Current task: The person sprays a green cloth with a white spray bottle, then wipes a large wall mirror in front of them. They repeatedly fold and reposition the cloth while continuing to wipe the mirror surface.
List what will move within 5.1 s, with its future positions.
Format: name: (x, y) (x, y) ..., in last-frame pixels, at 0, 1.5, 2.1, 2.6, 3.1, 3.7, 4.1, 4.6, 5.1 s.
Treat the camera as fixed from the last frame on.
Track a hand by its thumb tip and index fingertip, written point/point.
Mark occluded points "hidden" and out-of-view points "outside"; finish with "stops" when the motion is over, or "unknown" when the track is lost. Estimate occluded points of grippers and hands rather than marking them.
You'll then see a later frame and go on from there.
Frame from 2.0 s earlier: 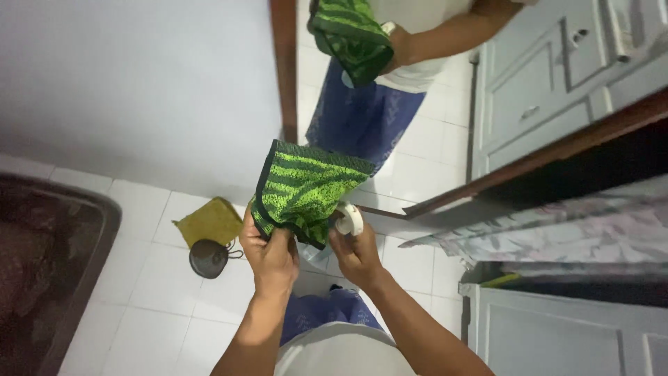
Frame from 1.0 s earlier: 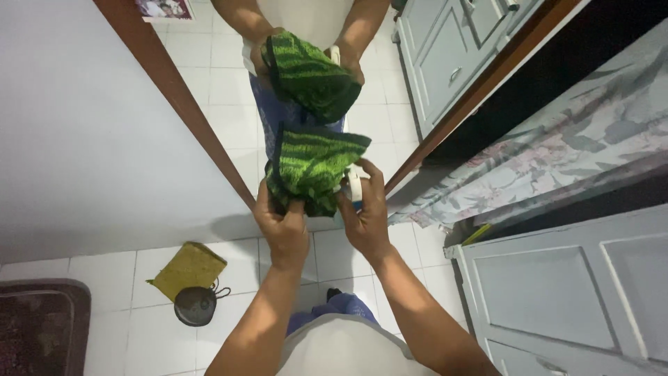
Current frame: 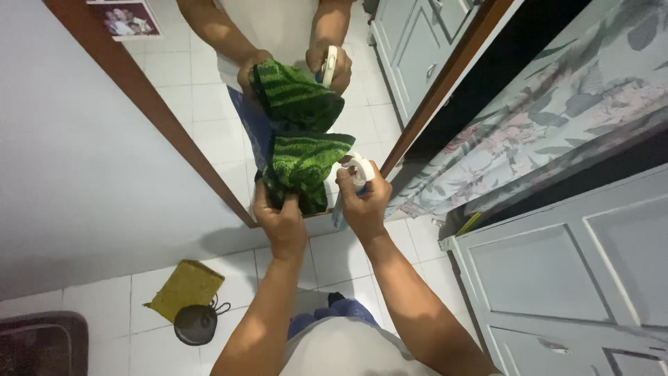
green striped cloth: (303, 169) (331, 188) (324, 191) (301, 199) (280, 206) (283, 207) (301, 205) (313, 203) (318, 194)
blue spray bottle with white trigger: (355, 182) (390, 207) (377, 204) (336, 184) (304, 196) (329, 207) (358, 207) (370, 206) (371, 199)
left hand: (293, 188)/(288, 173) (319, 206)/(316, 189) (312, 205)/(310, 191) (300, 210)/(294, 191) (284, 220)/(279, 204) (275, 224)/(272, 207) (287, 222)/(287, 203) (301, 216)/(301, 198) (307, 210)/(304, 193)
right hand: (340, 170)/(342, 165) (383, 188)/(382, 193) (366, 187)/(366, 190) (317, 167)/(322, 168) (286, 186)/(293, 186) (312, 197)/(314, 195) (347, 192)/(349, 195) (359, 191)/(358, 193) (357, 183)/(360, 177)

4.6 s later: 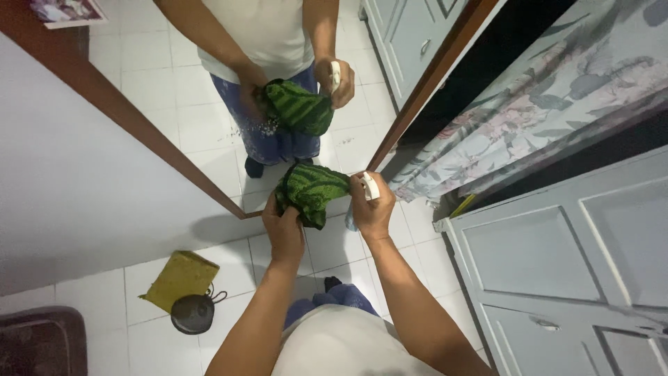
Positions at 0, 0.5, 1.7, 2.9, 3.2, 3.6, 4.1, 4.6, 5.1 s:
green striped cloth: (309, 191) (314, 182) (397, 181) (537, 252) (574, 309) (591, 364) (591, 371) (597, 372) outside
blue spray bottle with white trigger: (366, 193) (368, 187) (438, 206) (563, 295) (601, 362) outside outside outside outside
left hand: (296, 205)/(296, 187) (303, 199)/(299, 182) (379, 196)/(385, 178) (509, 260)/(524, 241) (542, 309)/(561, 293) (557, 358)/(581, 348) (562, 366)/(584, 354) (562, 364)/(587, 352) (578, 370)/(607, 356)
right hand: (355, 178)/(355, 180) (353, 170)/(356, 164) (434, 187)/(446, 176) (567, 272)/(586, 267) (610, 337)/(634, 336) outside outside outside outside

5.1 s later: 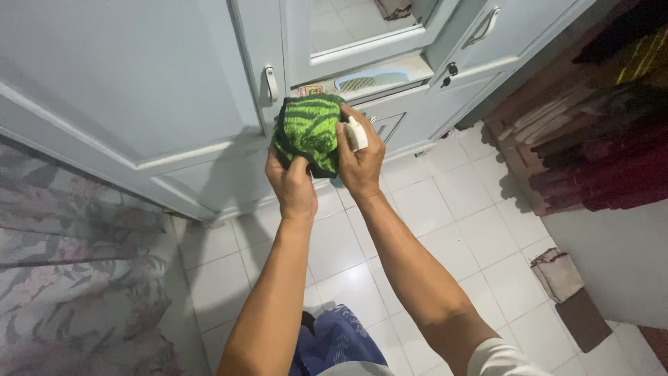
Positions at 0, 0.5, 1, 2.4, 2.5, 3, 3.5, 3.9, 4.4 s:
green striped cloth: (310, 134) (304, 134) (288, 139) (262, 157) (260, 158) (265, 163) (266, 168) (265, 169) (272, 167)
blue spray bottle with white trigger: (353, 142) (344, 143) (329, 144) (298, 123) (295, 122) (292, 125) stops
left hand: (304, 156)/(293, 128) (299, 159)/(293, 135) (287, 163)/(278, 139) (265, 182)/(251, 163) (263, 185)/(249, 166) (268, 191)/(256, 174) (267, 191)/(254, 170) (267, 189)/(253, 168) (271, 192)/(261, 168)
right hand: (338, 124)/(343, 108) (331, 124)/(335, 108) (315, 127)/(318, 112) (279, 104)/(290, 102) (276, 103)/(287, 101) (275, 111)/(290, 106) (273, 134)/(303, 109) (288, 143)/(295, 120) (281, 144)/(291, 121)

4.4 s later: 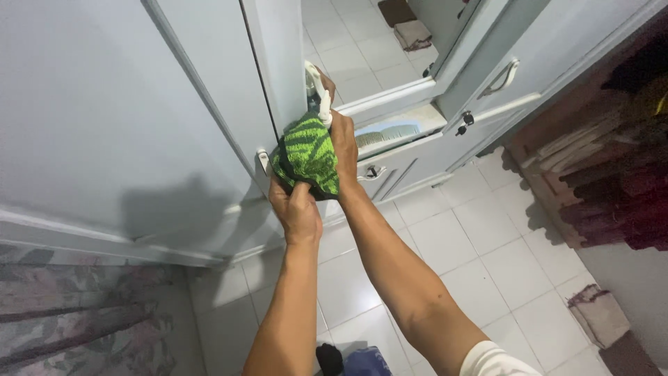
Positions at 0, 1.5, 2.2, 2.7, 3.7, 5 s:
green striped cloth: (307, 156) (293, 149) (247, 162) (207, 185) (142, 324) outside
blue spray bottle with white trigger: (326, 117) (373, 60) (373, 60) (373, 60) (373, 60) hidden
left hand: (306, 179)/(297, 157) (297, 167)/(284, 145) (254, 174)/(245, 162) (218, 195)/(199, 183) (165, 329)/(139, 331) outside
right hand: (315, 133)/(325, 110) (332, 156)/(306, 112) (289, 164)/(253, 125) (252, 174)/(200, 142) (179, 278)/(103, 297) outside

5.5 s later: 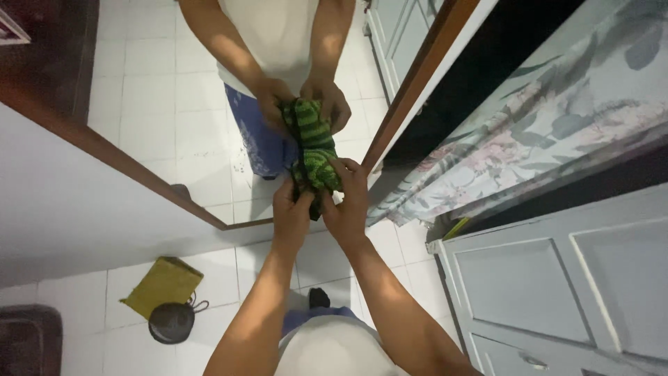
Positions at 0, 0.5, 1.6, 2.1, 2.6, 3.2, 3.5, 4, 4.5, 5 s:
green striped cloth: (317, 179) (300, 180) (240, 173) (239, 179) (229, 192) (218, 194) (210, 166) (237, 198) (240, 207) (253, 197)
left hand: (312, 190)/(315, 180) (302, 187)/(303, 183) (233, 174)/(230, 175) (231, 179)/(227, 177) (219, 191)/(216, 192) (203, 196)/(200, 199) (195, 164)/(193, 170) (228, 201)/(221, 195) (233, 204)/(225, 199) (245, 196)/(240, 189)
right hand: (326, 187)/(331, 159) (313, 190)/(315, 162) (274, 200)/(276, 176) (276, 196)/(275, 167) (272, 201)/(274, 176) (274, 197)/(274, 174) (272, 199)/(275, 176) (274, 200)/(276, 175) (280, 197)/(282, 173) (281, 195)/(283, 174)

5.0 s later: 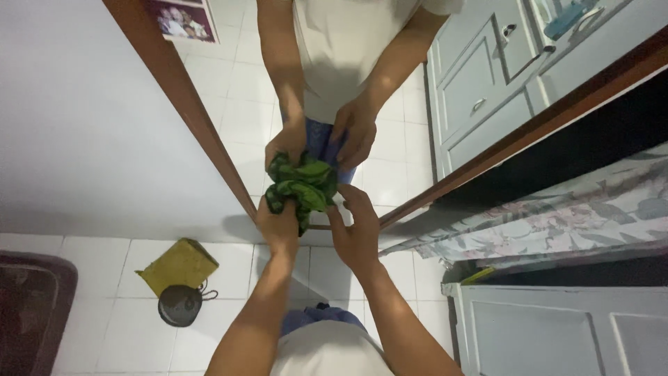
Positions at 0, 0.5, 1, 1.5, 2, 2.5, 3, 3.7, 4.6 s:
green striped cloth: (296, 201) (306, 197) (308, 201) (299, 208) (291, 211) (285, 213) (287, 207) (278, 203) (279, 210)
left hand: (289, 198)/(285, 190) (297, 198)/(292, 190) (302, 204)/(300, 198) (290, 206)/(288, 200) (282, 212)/(281, 204) (277, 208)/(271, 203) (278, 208)/(272, 198) (269, 204)/(264, 197) (271, 208)/(267, 202)
right hand: (333, 205)/(338, 186) (334, 205)/(339, 185) (333, 208)/(336, 188) (330, 211)/(331, 191) (326, 212)/(327, 193) (326, 211)/(329, 193) (320, 205)/(322, 186) (312, 205)/(312, 186) (313, 223)/(314, 203)

